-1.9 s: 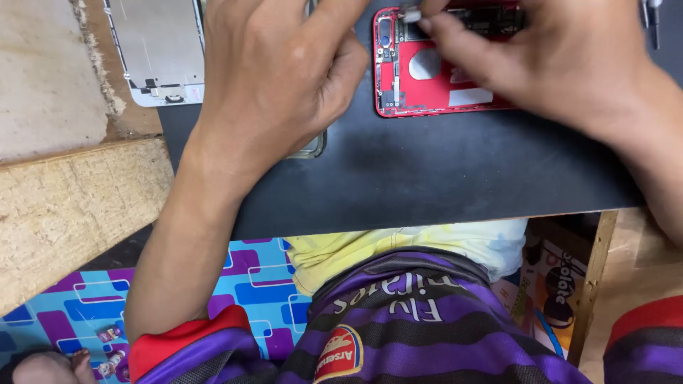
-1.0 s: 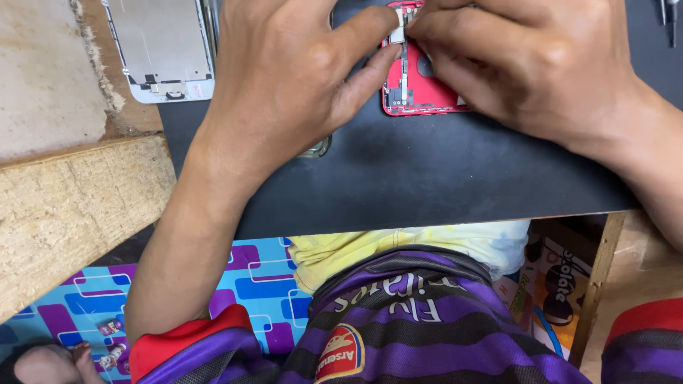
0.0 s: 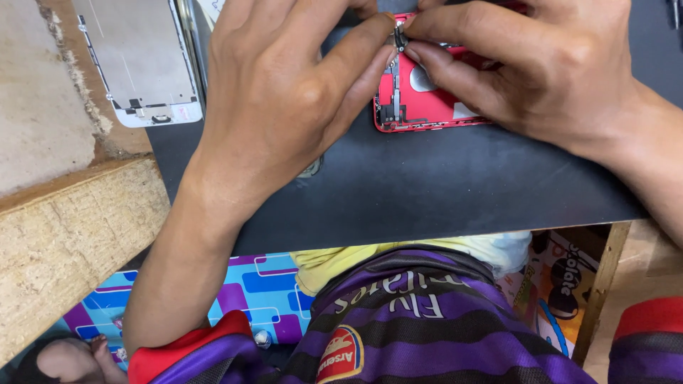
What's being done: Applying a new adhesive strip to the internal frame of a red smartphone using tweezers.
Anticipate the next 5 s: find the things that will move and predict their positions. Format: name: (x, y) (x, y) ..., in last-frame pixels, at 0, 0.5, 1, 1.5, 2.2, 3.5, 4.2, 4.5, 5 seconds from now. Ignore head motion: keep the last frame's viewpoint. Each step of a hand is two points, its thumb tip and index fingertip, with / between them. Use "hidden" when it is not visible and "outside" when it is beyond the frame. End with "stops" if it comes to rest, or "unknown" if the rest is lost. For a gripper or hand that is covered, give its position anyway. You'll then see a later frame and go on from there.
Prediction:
red smartphone housing: (476, 69) (482, 66) (488, 67) (494, 66) (493, 64) (492, 66) (492, 66) (492, 67) (497, 69)
left hand: (388, 39)/(389, 13) (398, 29)/(396, 16) (403, 38)/(397, 25) (408, 43)/(396, 7) (403, 59)/(395, 21) (394, 47)/(394, 10) (395, 47)/(393, 10) (394, 48)/(390, 12) (388, 55)/(389, 16)
right hand: (421, 45)/(422, 27) (417, 46)/(416, 39) (416, 47)/(418, 39) (421, 42)/(425, 39) (426, 39)/(429, 38) (432, 31)/(426, 11) (428, 42)/(417, 26) (426, 42)/(415, 23) (436, 41)/(423, 30)

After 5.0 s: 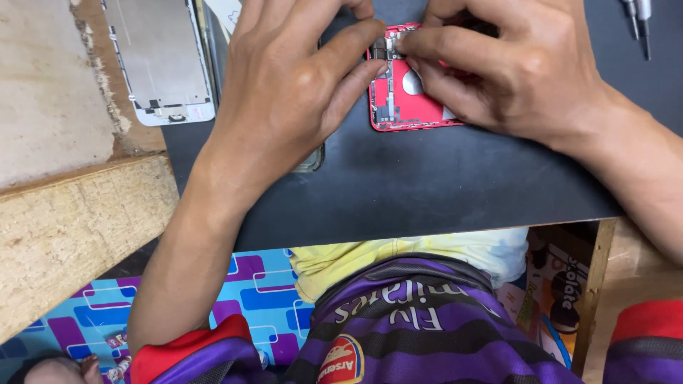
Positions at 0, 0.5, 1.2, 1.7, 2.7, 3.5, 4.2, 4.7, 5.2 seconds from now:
left hand: (376, 63)/(375, 29) (379, 60)/(377, 27) (377, 61)/(376, 29) (378, 68)/(377, 25) (379, 68)/(371, 54) (373, 83)/(372, 45) (377, 81)/(369, 51) (375, 82)/(368, 49) (381, 91)/(378, 50)
right hand: (419, 53)/(407, 43) (416, 69)/(403, 54) (417, 71)/(400, 53) (416, 68)/(397, 46) (416, 68)/(404, 47) (419, 65)/(403, 46) (418, 66)/(402, 46) (419, 63)/(406, 46) (413, 81)/(390, 62)

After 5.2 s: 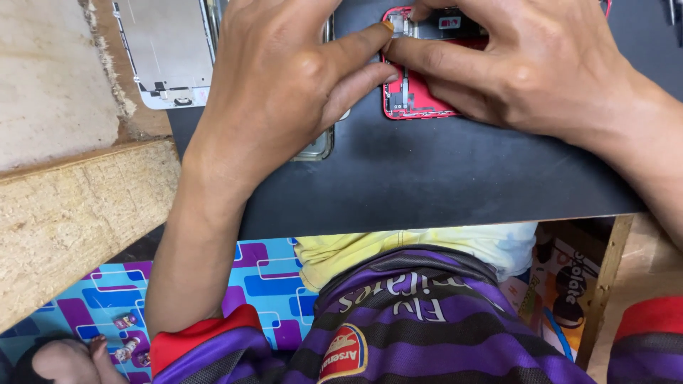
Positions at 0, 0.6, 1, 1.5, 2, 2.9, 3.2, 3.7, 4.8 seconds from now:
left hand: (387, 76)/(386, 31) (389, 77)/outside (387, 76)/outside (384, 75)/(376, 2) (387, 71)/(373, 23) (388, 69)/(375, 27) (389, 70)/(372, 28) (390, 75)/(377, 28) (382, 69)/(377, 27)
right hand: (420, 66)/(397, 45) (429, 51)/(408, 29) (425, 45)/(403, 33) (420, 59)/(396, 37) (418, 52)/(398, 32) (428, 55)/(398, 33) (425, 49)/(405, 32) (442, 56)/(407, 34) unknown

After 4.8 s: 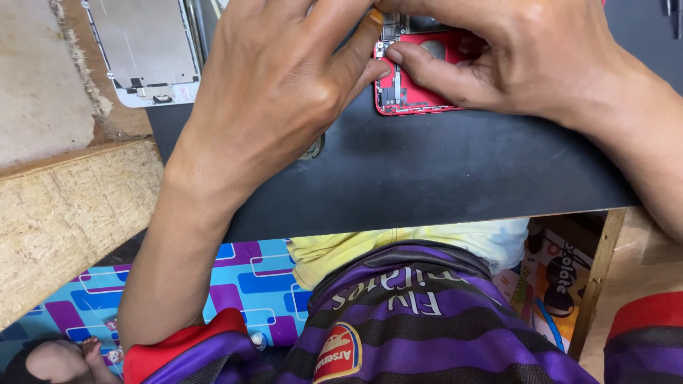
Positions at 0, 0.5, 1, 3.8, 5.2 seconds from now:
left hand: (375, 60)/(370, 15) (392, 81)/(375, 16) (391, 100)/(378, 21) (408, 118)/(375, 13) (404, 124)/(383, 18)

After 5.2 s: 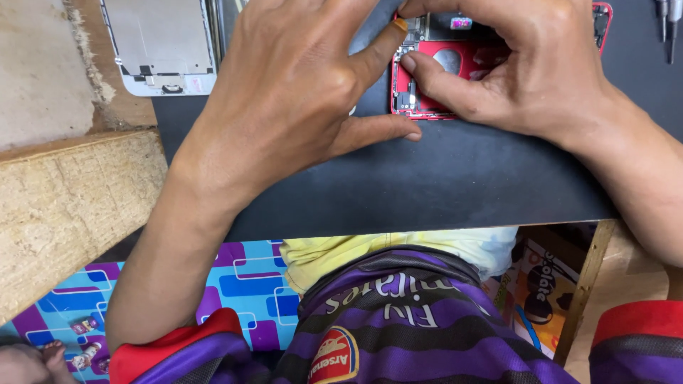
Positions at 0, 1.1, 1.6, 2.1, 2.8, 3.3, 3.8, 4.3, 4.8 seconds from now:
small silver camera module: (411, 30) (413, 34) (413, 33) (410, 30) (408, 24) (412, 26) (411, 26) (411, 26) (404, 42)
left hand: (415, 130)/(403, 25) (416, 119)/(408, 25) (402, 110)/(397, 30) (406, 100)/(396, 29) (414, 114)/(387, 33) (435, 105)/(408, 22) (424, 110)/(411, 11) (431, 117)/(412, 12) (403, 69)/(408, 10)

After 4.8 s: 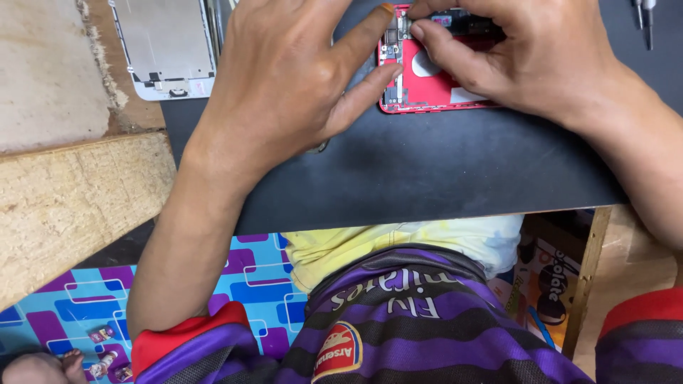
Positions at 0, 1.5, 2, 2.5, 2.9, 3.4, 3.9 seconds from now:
left hand: (389, 57)/(389, 1) (381, 38)/(374, 15) (378, 38)/(370, 20) (375, 41)/(371, 19) (377, 41)/(372, 18) stops

